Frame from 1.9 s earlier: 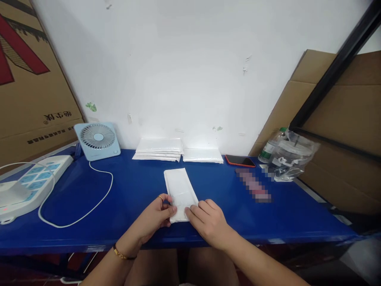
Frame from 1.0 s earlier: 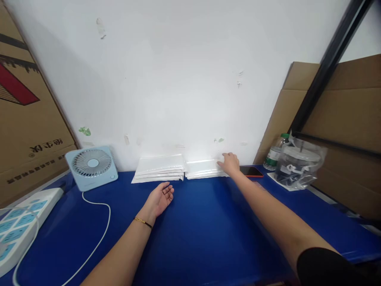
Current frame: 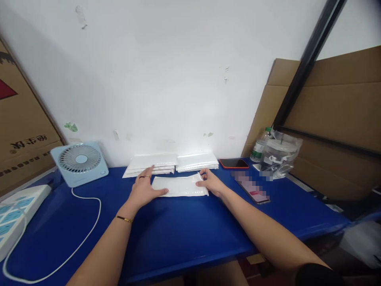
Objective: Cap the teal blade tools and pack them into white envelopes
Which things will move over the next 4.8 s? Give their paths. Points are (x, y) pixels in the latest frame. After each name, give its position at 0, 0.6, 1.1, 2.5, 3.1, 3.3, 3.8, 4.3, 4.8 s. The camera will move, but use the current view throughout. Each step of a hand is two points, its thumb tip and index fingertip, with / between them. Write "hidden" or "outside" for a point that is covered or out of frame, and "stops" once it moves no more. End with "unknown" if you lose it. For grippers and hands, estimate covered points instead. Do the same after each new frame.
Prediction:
white padded envelope: (179, 186) (181, 186) (183, 182) (142, 183) (132, 165) (151, 178) (150, 186) stops
left hand: (165, 190)/(156, 167) (174, 192)/(181, 179) (172, 186)/(181, 175) (127, 185)/(134, 161) (108, 173)/(116, 151) (138, 188)/(141, 171) (158, 211)/(157, 209) (184, 189)/(183, 191) (187, 183)/(186, 185)
right hand: (197, 183)/(201, 174) (210, 167)/(211, 167) (206, 171)/(208, 172) (189, 210)/(182, 184) (188, 211)/(178, 194) (195, 220)/(184, 201) (199, 191)/(193, 188) (215, 192)/(211, 187) (204, 182)/(203, 182)

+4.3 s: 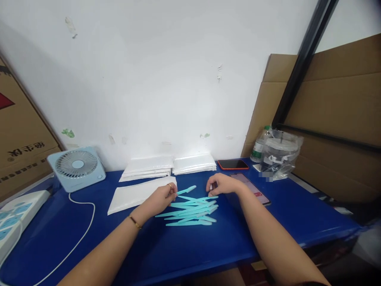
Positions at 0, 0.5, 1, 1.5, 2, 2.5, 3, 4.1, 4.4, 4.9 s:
teal blade tool: hidden hidden (201, 198) (195, 195) (188, 186) hidden hidden hidden hidden hidden
teal blade tool: hidden hidden hidden hidden hidden hidden hidden (197, 203) (194, 197) (189, 192)
left hand: (176, 194)/(175, 196) (180, 187)/(180, 189) (183, 187)/(183, 186) (190, 195)/(188, 197) (182, 188)/(181, 185) (188, 190)/(188, 187) (186, 193)/(184, 193) (192, 201)/(188, 199) (188, 197)/(185, 200) (184, 196)/(184, 194)
right hand: (209, 196)/(206, 191) (199, 185)/(198, 185) (204, 184)/(204, 183) (206, 197)/(206, 195) (207, 189)/(207, 188) (205, 198)/(205, 196) (209, 190)/(209, 189) (209, 203)/(208, 200) (206, 197)/(207, 196) (197, 197)/(197, 194)

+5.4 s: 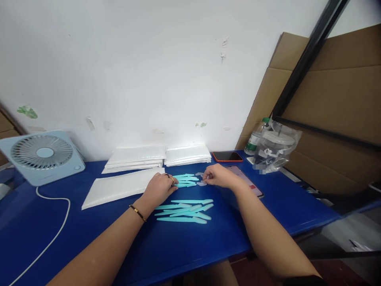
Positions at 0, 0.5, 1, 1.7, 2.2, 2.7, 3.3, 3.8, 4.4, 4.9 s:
teal blade tool: (192, 202) (191, 198) (182, 190) hidden hidden hidden hidden hidden hidden hidden
teal blade tool: hidden hidden (194, 211) (194, 211) (194, 211) (194, 209) (187, 191) hidden hidden hidden
teal blade tool: hidden hidden hidden hidden (192, 214) (192, 214) (191, 214) (188, 186) hidden hidden
teal blade tool: (182, 219) (182, 219) (182, 219) (182, 219) (182, 219) (182, 219) (182, 219) (182, 219) (187, 200) (188, 229)
left hand: (178, 187)/(176, 188) (182, 198)/(179, 200) (176, 195)/(173, 193) (183, 190)/(180, 189) (184, 200)/(180, 202) (190, 209)/(185, 205) (185, 211)/(182, 207) (180, 190)/(176, 192) (185, 199)/(181, 201) (175, 179)/(177, 186)
right hand: (207, 183)/(205, 184) (204, 199)/(203, 196) (203, 184)/(202, 183) (201, 186)/(201, 184) (197, 199)/(198, 197) (206, 212)/(205, 205) (205, 188)/(206, 188) (201, 190)/(205, 191) (197, 191)/(194, 189) (202, 169)/(199, 166)

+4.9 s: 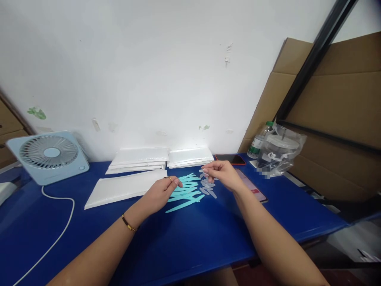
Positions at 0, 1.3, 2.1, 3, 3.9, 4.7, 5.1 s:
teal blade tool: hidden (209, 160) (185, 182) stops
left hand: (179, 181)/(181, 188) (199, 200)/(189, 179) (169, 197)/(161, 183) (176, 187)/(174, 190) (184, 198)/(182, 199) (180, 191)/(177, 192) (184, 194)/(179, 196)
right hand: (206, 171)/(202, 169) (222, 161)/(220, 159) (203, 175)/(200, 174) (204, 183)/(203, 182) (210, 188)/(208, 188) (206, 187)/(201, 187) (203, 188)/(198, 188)

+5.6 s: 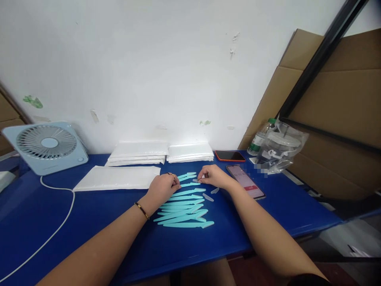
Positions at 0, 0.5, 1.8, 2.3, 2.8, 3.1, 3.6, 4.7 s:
teal blade tool: hidden hidden hidden hidden hidden (191, 199) (186, 182) (184, 183)
left hand: (180, 186)/(178, 187) (179, 185)/(176, 187) (185, 192)/(181, 194) (180, 183)/(177, 185) (184, 194)/(183, 188) (183, 197)/(180, 201) (177, 180)/(175, 185) (176, 180)/(175, 183)
right hand: (199, 182)/(198, 181) (200, 183)/(201, 181) (207, 194)/(206, 193) (207, 186)/(206, 188) (210, 186)/(207, 184) (212, 187)/(211, 185) (207, 183)/(207, 183) (203, 187)/(203, 188)

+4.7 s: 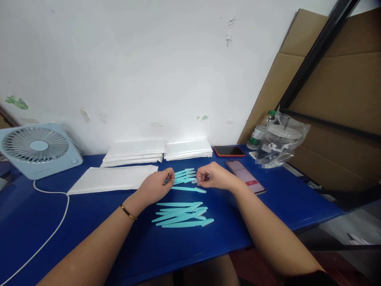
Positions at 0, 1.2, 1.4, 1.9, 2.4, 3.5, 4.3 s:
teal blade tool: hidden (190, 205) (189, 199) (182, 178) (181, 180) (181, 182) hidden
teal blade tool: hidden hidden hidden hidden hidden (189, 200) (185, 185)
clear plastic blade cap: hidden hidden (204, 175) (195, 171) (189, 177) hidden hidden
left hand: (173, 179)/(173, 182) (184, 205)/(182, 205) (183, 196)/(180, 200) (174, 176)/(171, 183) (177, 178)/(174, 184) (183, 201)/(180, 205) (180, 184)/(177, 189)
right hand: (202, 184)/(202, 185) (206, 177)/(205, 176) (207, 176)/(207, 176) (202, 171)/(197, 173) (193, 179)/(186, 180) (202, 169)/(201, 169) (192, 187)/(191, 186)

